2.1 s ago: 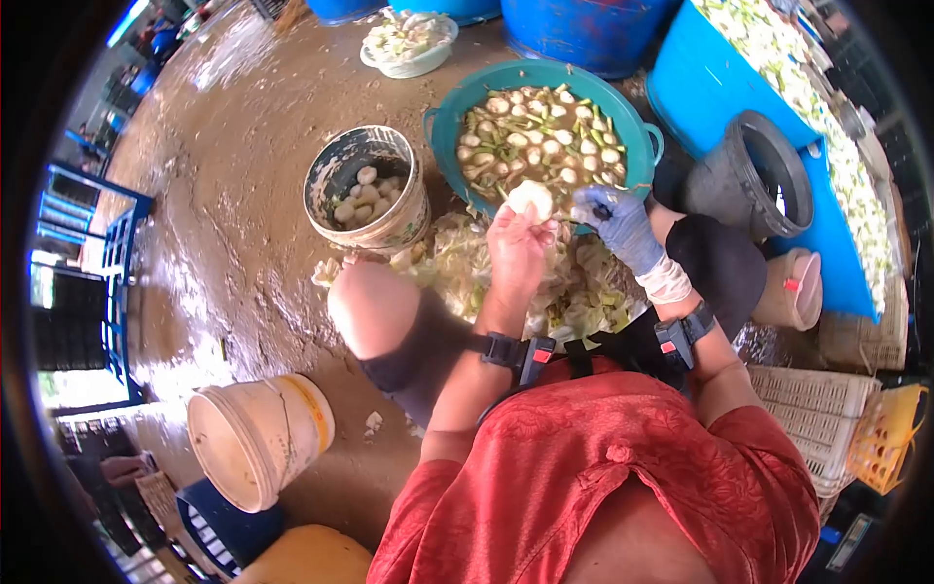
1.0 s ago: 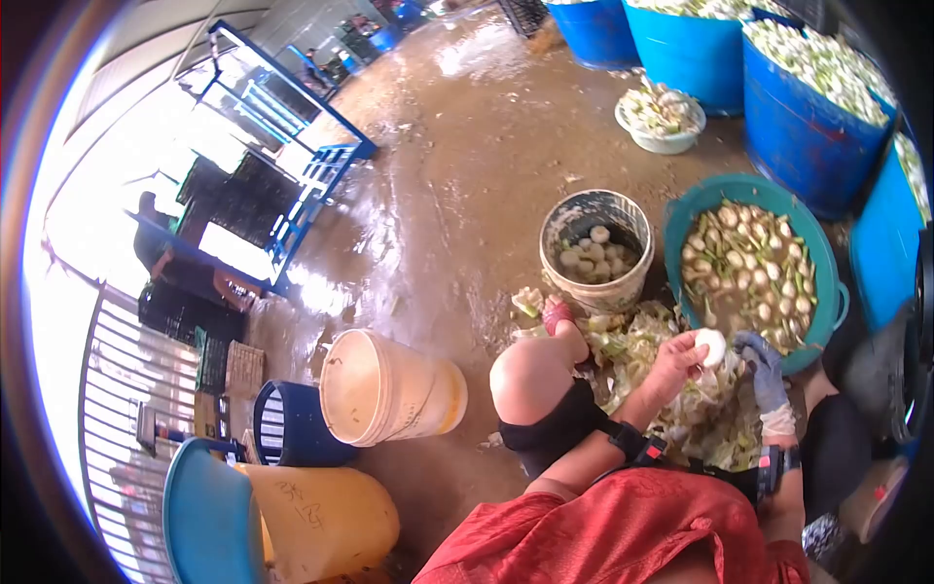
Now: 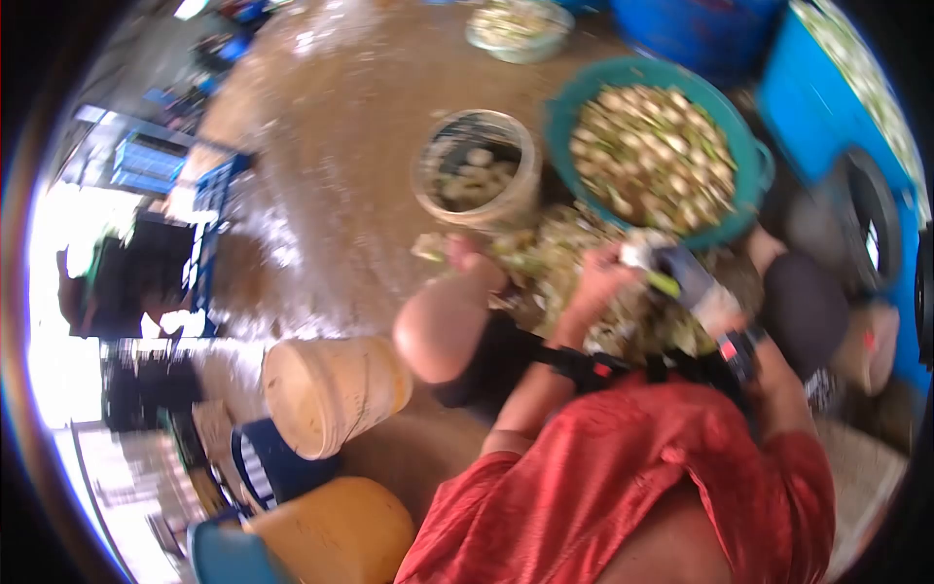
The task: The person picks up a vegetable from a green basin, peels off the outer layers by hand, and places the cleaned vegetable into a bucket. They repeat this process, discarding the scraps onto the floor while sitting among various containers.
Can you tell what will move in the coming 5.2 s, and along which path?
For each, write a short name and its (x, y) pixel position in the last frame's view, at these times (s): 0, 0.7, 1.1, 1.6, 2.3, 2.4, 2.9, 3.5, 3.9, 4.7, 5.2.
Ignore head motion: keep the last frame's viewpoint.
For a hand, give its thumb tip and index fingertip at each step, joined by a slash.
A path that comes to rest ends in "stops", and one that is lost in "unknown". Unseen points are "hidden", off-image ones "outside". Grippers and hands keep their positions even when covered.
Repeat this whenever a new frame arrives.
white garlic bulb with green stem: (636, 254) (623, 266) (491, 146) hidden hidden hidden hidden hidden hidden hidden hidden
small garlic bulb with green stem: hidden (622, 202) (622, 202) (612, 201) (599, 232) (603, 236) (618, 235) (611, 228) (612, 227) (625, 235) (629, 240)
left hand: (638, 272)/(642, 256) (619, 252)/(634, 248) (540, 209)/(560, 207) (578, 217)/(582, 216) (607, 240)/(597, 229) (608, 241)/(598, 232) (598, 223)/(610, 230) (613, 220)/(608, 221) (625, 238)/(615, 208) (631, 245)/(627, 225) (628, 236)/(633, 223)
right hand: (649, 277)/(640, 256) (691, 264)/(684, 255) (639, 207)/(651, 206) (610, 207)/(599, 193) (613, 214)/(618, 225) (615, 223)/(618, 227) (627, 238)/(628, 237) (632, 219)/(625, 208) (638, 248)/(633, 233) (643, 232)/(639, 222) (649, 232)/(646, 226)

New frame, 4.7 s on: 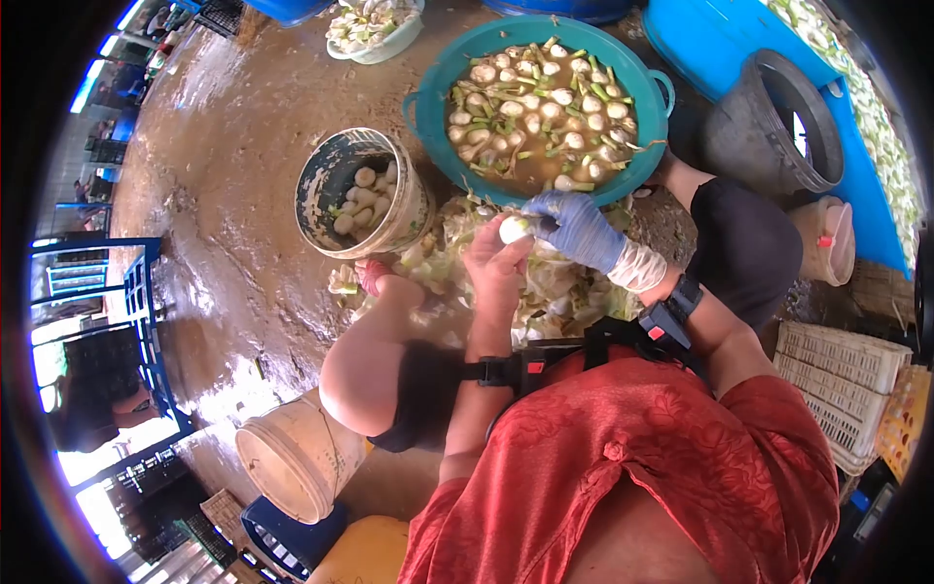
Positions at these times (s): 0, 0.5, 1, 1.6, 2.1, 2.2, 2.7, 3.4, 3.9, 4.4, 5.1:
small garlic bulb with green stem: (515, 229) (523, 233) (467, 220) hidden hidden hidden hidden hidden hidden hidden hidden
large garlic bulb with long green stem: (565, 182) (565, 182) (565, 182) (530, 197) (500, 210) (508, 215) (534, 234) (527, 216) (521, 217) (529, 225) (534, 230)
left hand: (524, 239)/(515, 216) (518, 231)/(521, 213) (411, 227)/(451, 195) (446, 214)/(460, 205) (481, 213)/(494, 206) (496, 218)/(495, 203) (548, 245)/(536, 220) (524, 229)/(518, 201) (533, 235)/(507, 211) (540, 240)/(513, 219) (538, 236)/(519, 218)
right hand: (535, 220)/(528, 210) (543, 216)/(538, 210) (544, 286)/(552, 279) (534, 183)/(536, 181) (529, 218)/(522, 205) (537, 221)/(533, 207) (554, 227)/(555, 221) (577, 198)/(574, 196) (551, 217)/(552, 205) (554, 219)/(556, 211) (559, 211)/(560, 208)

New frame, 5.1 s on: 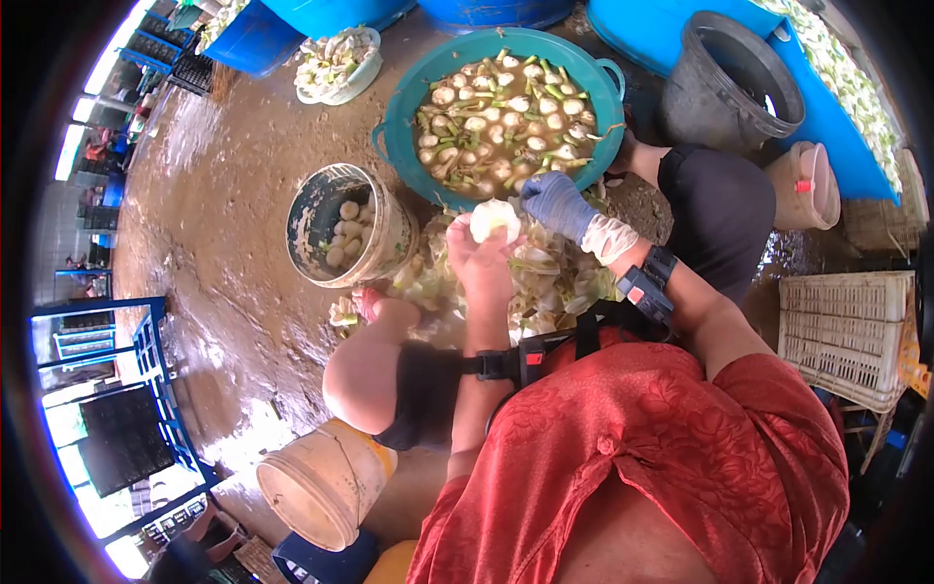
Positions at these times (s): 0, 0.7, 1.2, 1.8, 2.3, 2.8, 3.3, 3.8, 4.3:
large garlic bulb with long green stem: (495, 222) (479, 225) (491, 234) (501, 242) (486, 229) (485, 231) (479, 228) (456, 235) (477, 246)
left hand: (499, 227)/(481, 214) (453, 225)/(470, 218) (484, 231)/(482, 216) (477, 227)/(485, 228) (477, 235)/(477, 205) (503, 229)/(479, 208) (478, 229)/(474, 213) (440, 231)/(452, 218) (462, 229)/(473, 224)
right hand: (521, 204)/(523, 202) (496, 229)/(496, 219) (507, 229)/(506, 228) (502, 219)/(494, 209) (507, 222)/(502, 216) (520, 243)/(505, 234) (513, 244)/(494, 219) (529, 265)/(524, 258) (501, 242)/(484, 226)

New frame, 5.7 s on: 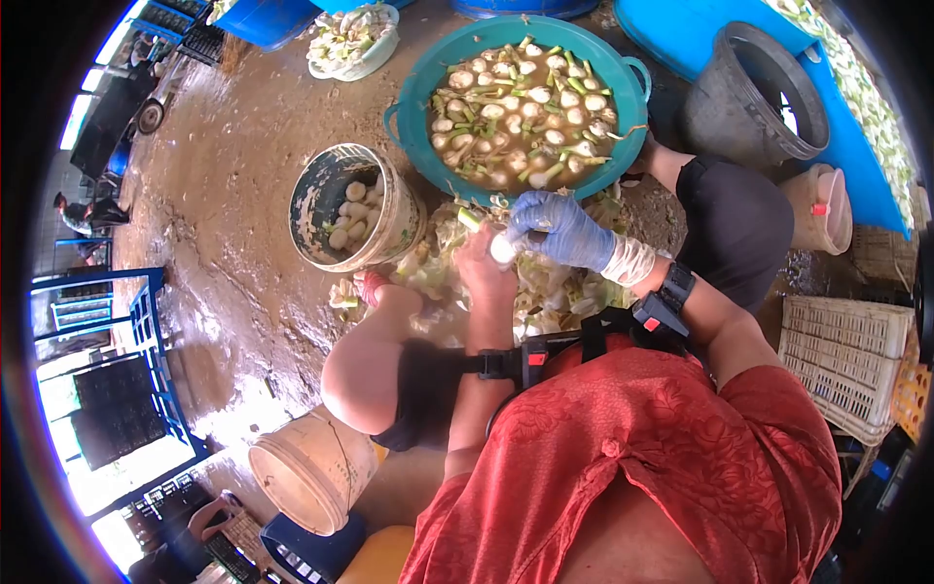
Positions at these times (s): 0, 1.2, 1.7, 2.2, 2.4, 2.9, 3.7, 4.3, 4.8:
large garlic bulb with long green stem: (502, 245) (495, 226) (490, 234) (487, 241) (534, 258) outside hidden hidden hidden
left hand: (485, 227)/(495, 231) (461, 219)/(480, 202) (455, 219)/(471, 212) (472, 226)/(476, 220) (523, 232)/(526, 222) (530, 202)/(544, 208) (520, 209)/(530, 217) (487, 213)/(495, 215) (486, 197)/(477, 186)
right hand: (520, 242)/(516, 230) (514, 216)/(495, 216) (513, 225)/(503, 201) (525, 247)/(523, 243) (543, 226)/(524, 217) outside (585, 118)/(583, 116) (532, 131)/(530, 128) (514, 181)/(502, 172)

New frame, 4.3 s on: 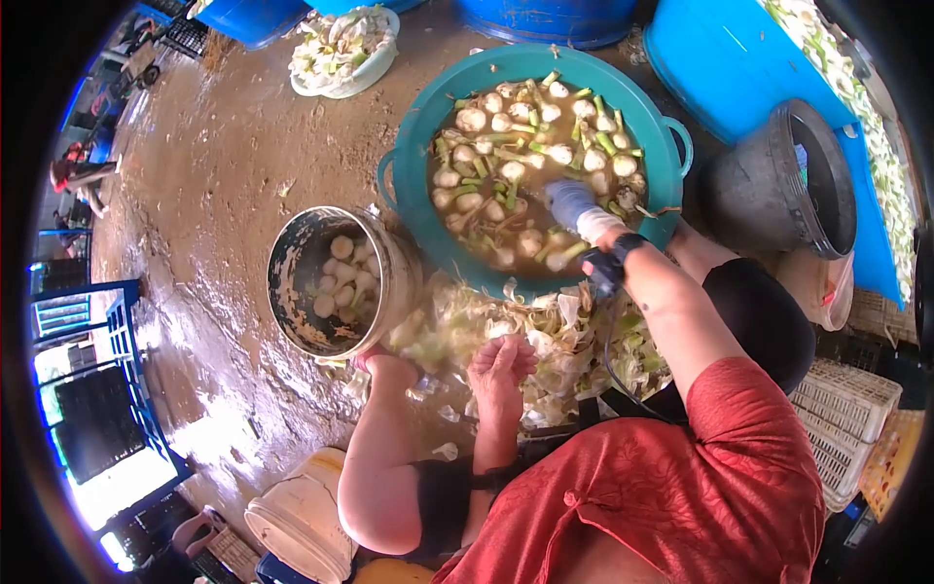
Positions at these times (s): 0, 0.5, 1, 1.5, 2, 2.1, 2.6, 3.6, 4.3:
large white garlic bulb with stem: hidden (525, 308) (535, 360) (542, 347) (543, 379) (553, 371) (560, 367) (550, 391) (813, 96)
left hand: (510, 340)/(518, 340) (519, 347)/(503, 315) (548, 375)/(517, 340) (549, 375)/(527, 342) (514, 384)/(532, 356) (523, 378)/(538, 351) (562, 374)/(562, 359) (522, 390)/(554, 357) (573, 316)/(593, 311)
right hand: (553, 199)/(550, 193) (543, 300)/(528, 283) (565, 353)/(560, 337) (569, 331)/(570, 330) (598, 334)/(592, 317) (598, 359)/(589, 337) (576, 354)/(582, 346) (648, 325)/(638, 303) (823, 106)/(820, 108)

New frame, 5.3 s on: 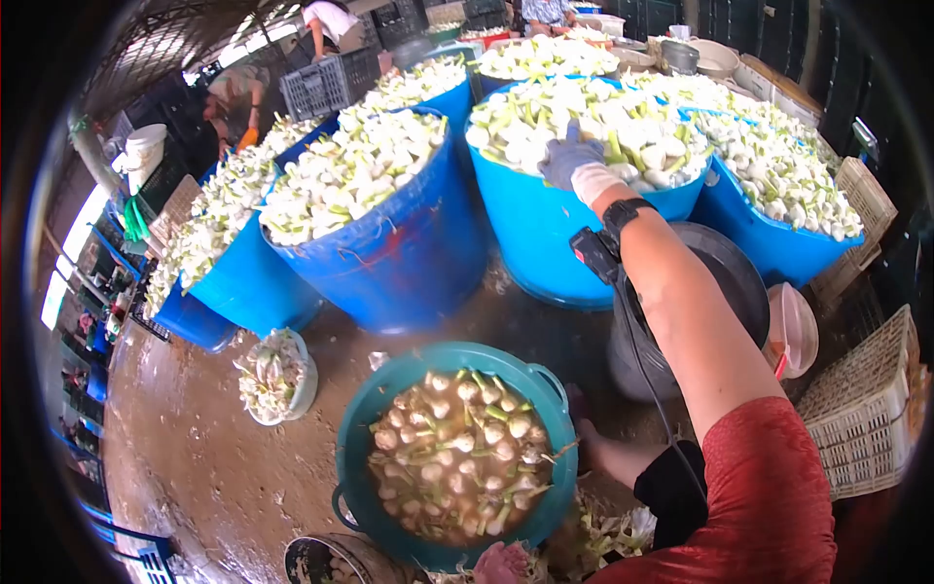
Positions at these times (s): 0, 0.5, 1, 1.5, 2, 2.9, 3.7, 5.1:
white garlic bulb with green stem: hidden hidden hidden (443, 570) outside outside outside outside
left hand: (511, 546)/(506, 540) (481, 570)/(484, 560) outside/(462, 580) outside outside outside outside outside
right hand: (546, 164)/(556, 146) (573, 166)/(565, 149) (444, 450)/(444, 435) (437, 559)/(432, 557) outside outside (497, 579)/(494, 574) (537, 570)/(539, 570)

